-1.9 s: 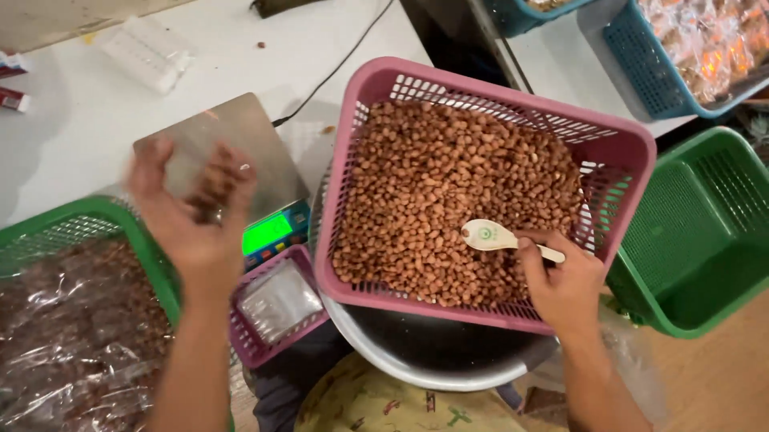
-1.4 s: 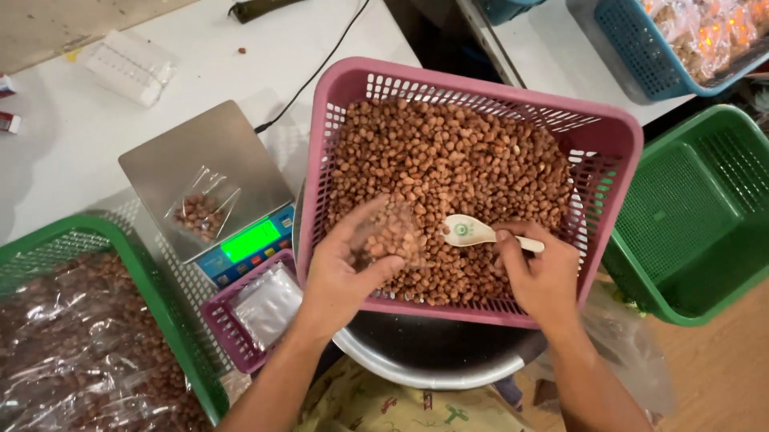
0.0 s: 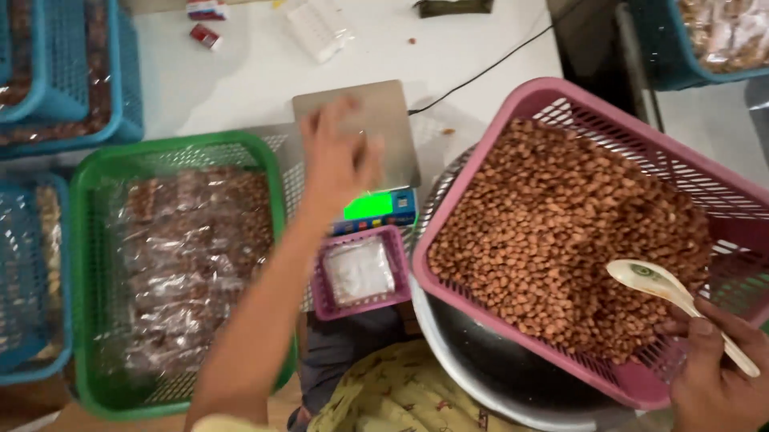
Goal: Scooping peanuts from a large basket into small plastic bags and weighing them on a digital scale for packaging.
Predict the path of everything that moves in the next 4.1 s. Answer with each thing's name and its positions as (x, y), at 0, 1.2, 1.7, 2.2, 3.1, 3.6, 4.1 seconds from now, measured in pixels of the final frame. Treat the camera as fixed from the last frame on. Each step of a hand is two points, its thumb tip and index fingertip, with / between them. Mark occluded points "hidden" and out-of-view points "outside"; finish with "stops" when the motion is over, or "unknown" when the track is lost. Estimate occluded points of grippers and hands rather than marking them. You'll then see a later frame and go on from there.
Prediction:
white plastic spoon: (667, 290) (630, 307) (644, 301) (646, 288) (663, 289) hidden hidden
small clear peanut bag: (361, 158) (372, 168) (372, 168) (372, 168) (341, 130) (111, 174) (142, 183)
small clear peanut bag: hidden (496, 238) (528, 270) (568, 292) (346, 165) stops
left hand: (381, 145)/(372, 169) (508, 264)/(493, 194) (529, 301)/(541, 237) (568, 315)/(576, 258) (359, 134)/(356, 121) (124, 184)/(126, 163) (173, 176)/(145, 168)
right hand: (700, 309)/(701, 300) (649, 322)/(649, 314) (670, 314)/(657, 309) (669, 320)/(662, 311) (700, 321)/(697, 304) unknown

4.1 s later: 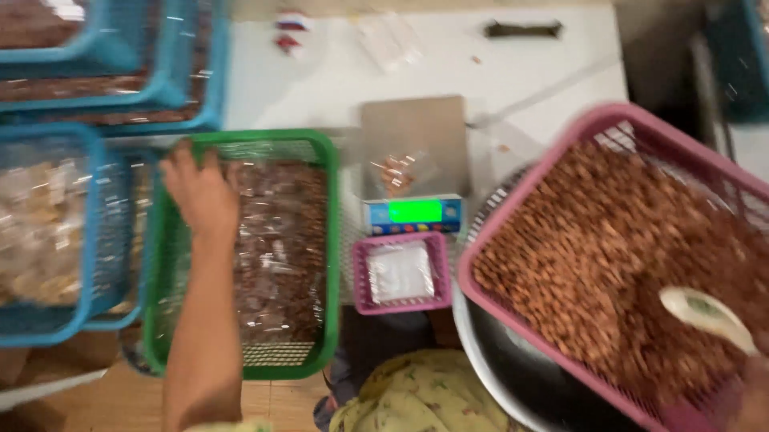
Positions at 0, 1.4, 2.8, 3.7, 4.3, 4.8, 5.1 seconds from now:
white plastic spoon: hidden (683, 332) (694, 340) (719, 325) (728, 337) (717, 341) (701, 329)
small clear peanut bag: (398, 173) (398, 173) (539, 275) (601, 319) (417, 172) (405, 173) (405, 173)
small clear peanut bag: hidden (560, 306) (407, 175) (407, 175) (377, 151) (351, 129) (189, 172)
left hand: (242, 171)/(220, 161) (583, 290)/(590, 287) (561, 290)/(567, 253) (603, 347)/(624, 286) (441, 164)/(428, 177) (347, 122)/(356, 115) (197, 173)/(201, 164)

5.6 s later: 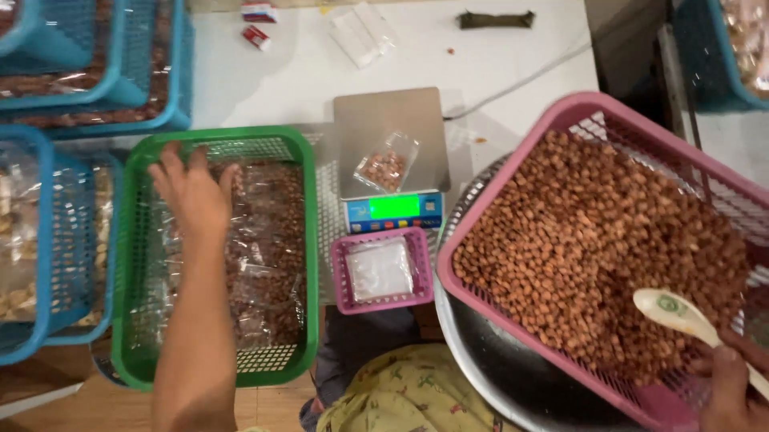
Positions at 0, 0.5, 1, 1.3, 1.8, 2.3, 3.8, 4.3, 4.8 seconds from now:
white plastic spoon: (690, 320) (673, 338) (666, 316) (671, 316) (706, 323) (748, 315) (672, 310) (685, 322) (673, 339)
small clear peanut bag: (386, 166) (386, 166) (386, 166) (386, 166) (386, 166) (386, 166) (181, 173) (231, 171) hidden
small clear peanut bag: hidden hidden (434, 253) (575, 293) (609, 289) (608, 282) (378, 167) stops
left hand: (235, 168)/(209, 162) (378, 284)/(374, 281) (421, 268)/(440, 256) (558, 281)/(572, 277) (609, 288)/(604, 276) (615, 313)/(618, 290) (188, 175)/(198, 151) (275, 171)/(260, 156) (367, 287)/(364, 286)
right hand: (725, 337)/(724, 330) (700, 348)/(702, 342) (674, 312)/(662, 310) (704, 322)/(692, 318) (743, 328)/(731, 319) outside (702, 318)/(703, 314) (721, 341)/(712, 328) (695, 351)/(696, 344)

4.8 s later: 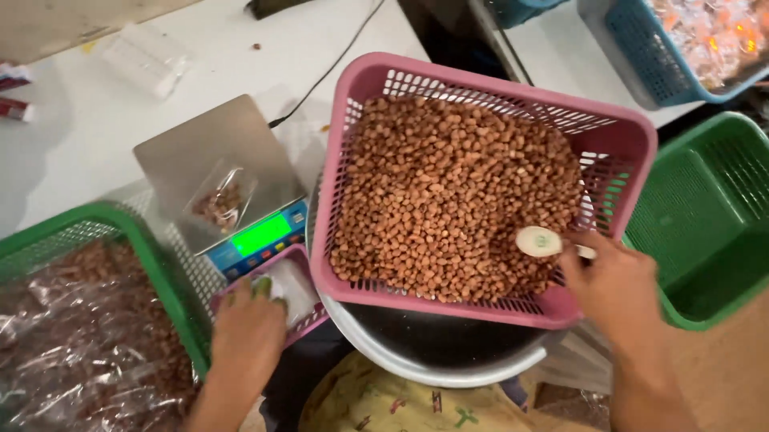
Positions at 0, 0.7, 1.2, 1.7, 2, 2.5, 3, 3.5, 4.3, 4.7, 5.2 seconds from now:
white plastic spoon: (550, 244) (521, 228) (543, 234) (547, 235) (555, 238) (514, 233) (524, 236) (533, 227) (559, 214) (549, 217) (503, 231)
small clear peanut bag: (221, 202) (221, 202) (221, 202) (221, 202) (221, 202) (221, 202) (221, 202) (221, 202) (221, 202) (210, 161) (184, 159)
small clear peanut bag: hidden (364, 259) (463, 243) (454, 244) (454, 246) (482, 246) (418, 234) (436, 261) (390, 272) (218, 196) (218, 196)
left hand: (276, 321)/(273, 322) (370, 278)/(374, 264) (447, 235)/(453, 233) (434, 229)/(444, 225) (445, 240)/(446, 243) (478, 259)/(477, 241) (443, 262)/(434, 232) (449, 283)/(450, 245) (373, 255)/(390, 260) (227, 153)/(216, 175) (213, 159)/(144, 130)
right hand: (568, 248)/(567, 240) (544, 225)/(535, 227) (568, 229)/(559, 227) (573, 231)/(561, 225) (581, 233)/(568, 228) (537, 244)/(524, 236) (548, 239)/(544, 230) (559, 232)/(551, 224) (597, 227)/(588, 221) (577, 221)/(574, 214) (526, 233)/(524, 233)

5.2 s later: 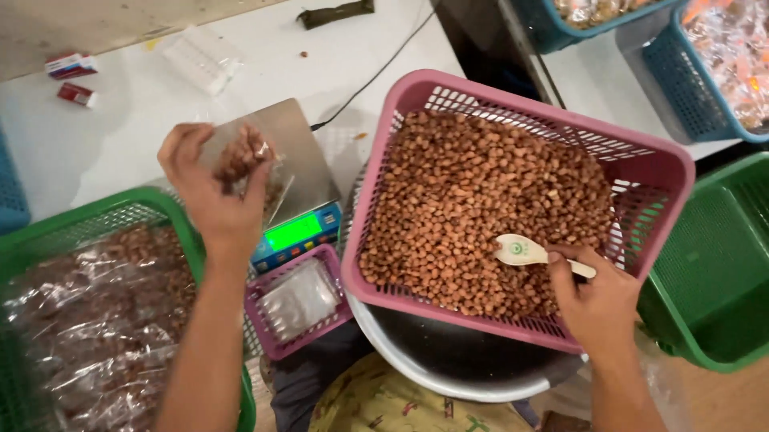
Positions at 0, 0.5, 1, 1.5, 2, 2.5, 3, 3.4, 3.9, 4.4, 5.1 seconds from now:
white plastic spoon: (535, 253) (592, 244) (591, 241) (587, 244) (589, 232) (586, 231) (583, 229) (582, 269) (536, 249) (563, 253) (564, 252)
small clear peanut bag: (244, 158) (480, 270) (477, 286) (275, 195) stops
small clear peanut bag: (267, 196) (267, 196) (267, 196) (256, 162) (1, 263) outside hidden hidden hidden hidden hidden
small clear peanut bag: hidden hidden hidden hidden hidden hidden hidden hidden (296, 296) (458, 272) (534, 262)
left hand: (269, 161)/(215, 130) (481, 299)/(479, 221) (477, 289)/(480, 258) (282, 155)/(266, 173) outside/(28, 270) outside (113, 324)/(101, 295) (318, 300)/(309, 304) (311, 317)/(302, 312) (447, 258)/(457, 253) (521, 271)/(518, 244)
right hand: (559, 257)/(557, 256) (621, 250)/(614, 244) (630, 262)/(621, 256) (617, 254)/(619, 243) (623, 240)/(624, 232) unknown

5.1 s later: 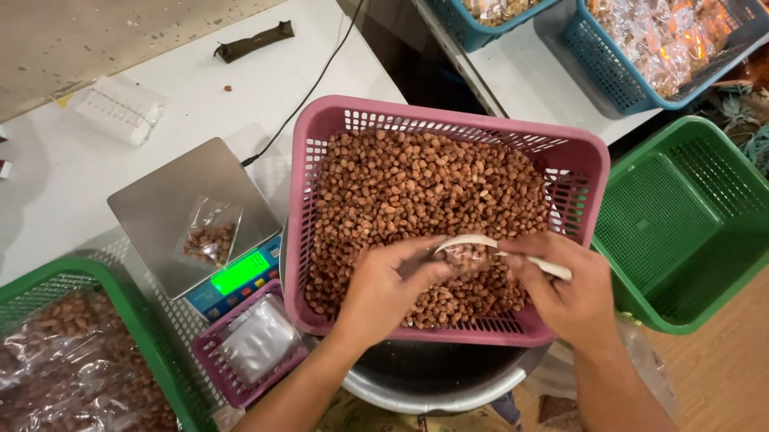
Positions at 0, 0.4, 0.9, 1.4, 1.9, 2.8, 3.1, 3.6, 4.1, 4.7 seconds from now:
white plastic spoon: (493, 246) (540, 227) (528, 228) (504, 244) (483, 251) (526, 225) (506, 232) (486, 247) hidden hidden
small clear peanut bag: (210, 236) (210, 236) (194, 215) (175, 192) (289, 241) (340, 288) (187, 240) stops
small clear peanut bag: (457, 264) (426, 263) (192, 236) (186, 238) (186, 238) (186, 238) (171, 207) (228, 225) (438, 272) (446, 279)
left hand: (450, 273)/(446, 246) (440, 279)/(438, 238) (230, 222)/(239, 232) (189, 191)/(173, 167) (310, 265)/(256, 242) (322, 273)/(343, 283) (192, 197)/(202, 213) (266, 235)/(214, 202) (448, 282)/(449, 241) (452, 279)/(462, 271)
right hand: (510, 257)/(501, 253) (568, 258)/(573, 253) (557, 237)/(556, 230) (523, 245)/(529, 240) (507, 252)/(501, 246) (562, 248)/(557, 236) (533, 239)/(536, 229) (505, 256)/(502, 242) (483, 304)/(463, 283) (480, 301)/(463, 285)

